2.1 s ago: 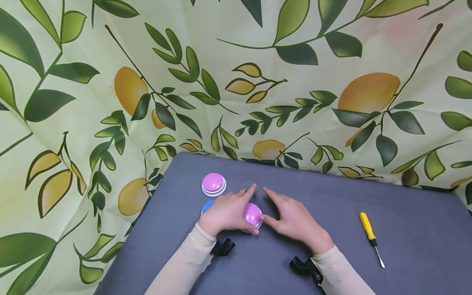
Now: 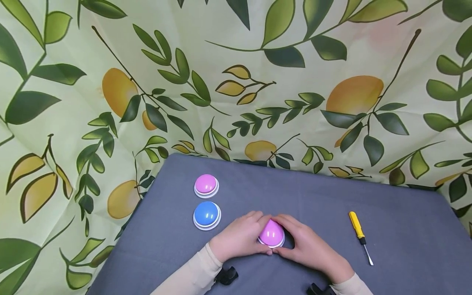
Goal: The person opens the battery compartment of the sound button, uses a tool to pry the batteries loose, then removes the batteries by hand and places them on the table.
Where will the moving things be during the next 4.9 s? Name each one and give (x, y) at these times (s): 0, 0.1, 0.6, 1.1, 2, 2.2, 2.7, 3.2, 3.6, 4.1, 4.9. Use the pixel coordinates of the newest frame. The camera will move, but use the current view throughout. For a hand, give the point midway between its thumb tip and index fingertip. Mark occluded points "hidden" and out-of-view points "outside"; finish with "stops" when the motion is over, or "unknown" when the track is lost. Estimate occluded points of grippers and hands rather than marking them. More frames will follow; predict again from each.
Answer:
pink sound button: (271, 234) (272, 237) (271, 235) (269, 231) (270, 228) stops
left hand: (274, 238) (274, 238) (274, 238) (271, 234) (269, 224) (268, 222) (265, 218) (269, 225) (270, 227) stops
right hand: (274, 236) (275, 238) (275, 238) (274, 235) (280, 231) (279, 230) (280, 228) (278, 231) (277, 234) (272, 235) (272, 241)

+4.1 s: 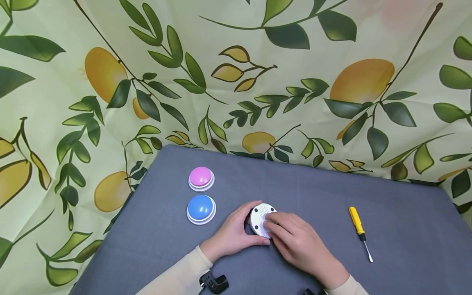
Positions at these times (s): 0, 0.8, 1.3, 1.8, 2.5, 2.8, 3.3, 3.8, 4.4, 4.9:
white battery cover: (265, 228) (267, 231) hidden hidden (266, 226) (265, 225) (265, 220) (280, 211) (302, 195) (320, 189)
right hand: (269, 231) (270, 238) (266, 237) (267, 237) (267, 241) (269, 239) (274, 231) (283, 221) (307, 202) (325, 195)

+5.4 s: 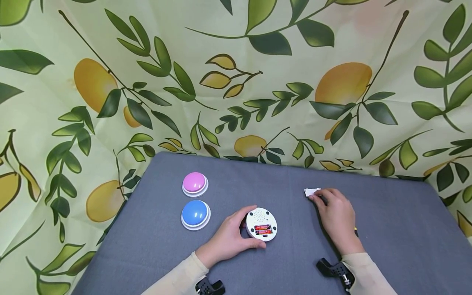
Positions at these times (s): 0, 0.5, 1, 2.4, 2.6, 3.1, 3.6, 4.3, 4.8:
yellow-handled screwdriver: (352, 227) (352, 227) (352, 227) (347, 223) (334, 208) (293, 207) (286, 211) (292, 210) (291, 210)
right hand: (317, 197) (317, 198) (317, 198) (345, 213) (333, 198) (298, 203) (288, 212) (294, 210) (295, 208)

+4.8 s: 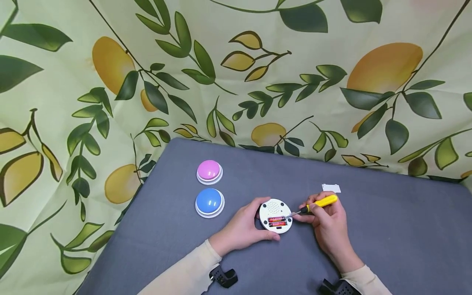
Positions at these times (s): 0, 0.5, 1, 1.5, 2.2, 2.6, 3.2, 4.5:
yellow-handled screwdriver: (313, 206) (316, 206) (320, 206) (320, 206) (318, 208) (316, 213) (313, 218) (322, 214)
red battery: (278, 224) (278, 223) (279, 225) (283, 222) (279, 212) stops
left hand: (278, 219) (278, 217) (283, 225) (279, 227) (277, 236) (280, 235) (280, 233) (281, 231)
right hand: (315, 204) (320, 202) (325, 202) (325, 202) (323, 204) (317, 211) (313, 217) (325, 208)

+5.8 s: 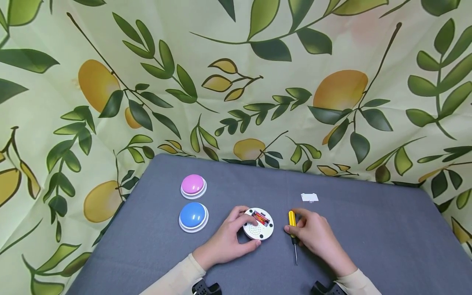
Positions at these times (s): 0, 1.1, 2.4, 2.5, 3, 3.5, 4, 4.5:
red battery: (262, 217) (261, 216) (266, 224) (266, 224) (267, 225) (266, 224) (269, 228) (299, 211)
right hand: (291, 221) (290, 214) (266, 228) (266, 228) (266, 228) (265, 229) (269, 231) (299, 215)

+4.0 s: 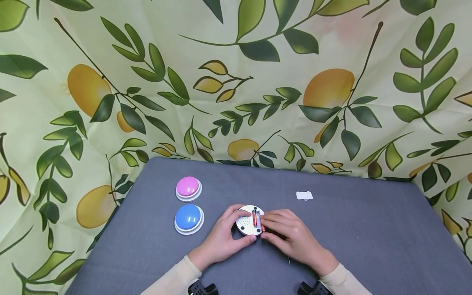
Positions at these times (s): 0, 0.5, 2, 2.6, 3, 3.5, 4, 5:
red battery: (263, 227) (293, 209) (300, 210) stops
right hand: (264, 230) (294, 213) (300, 212) (277, 217) (259, 223) (255, 227) (255, 226) (258, 221)

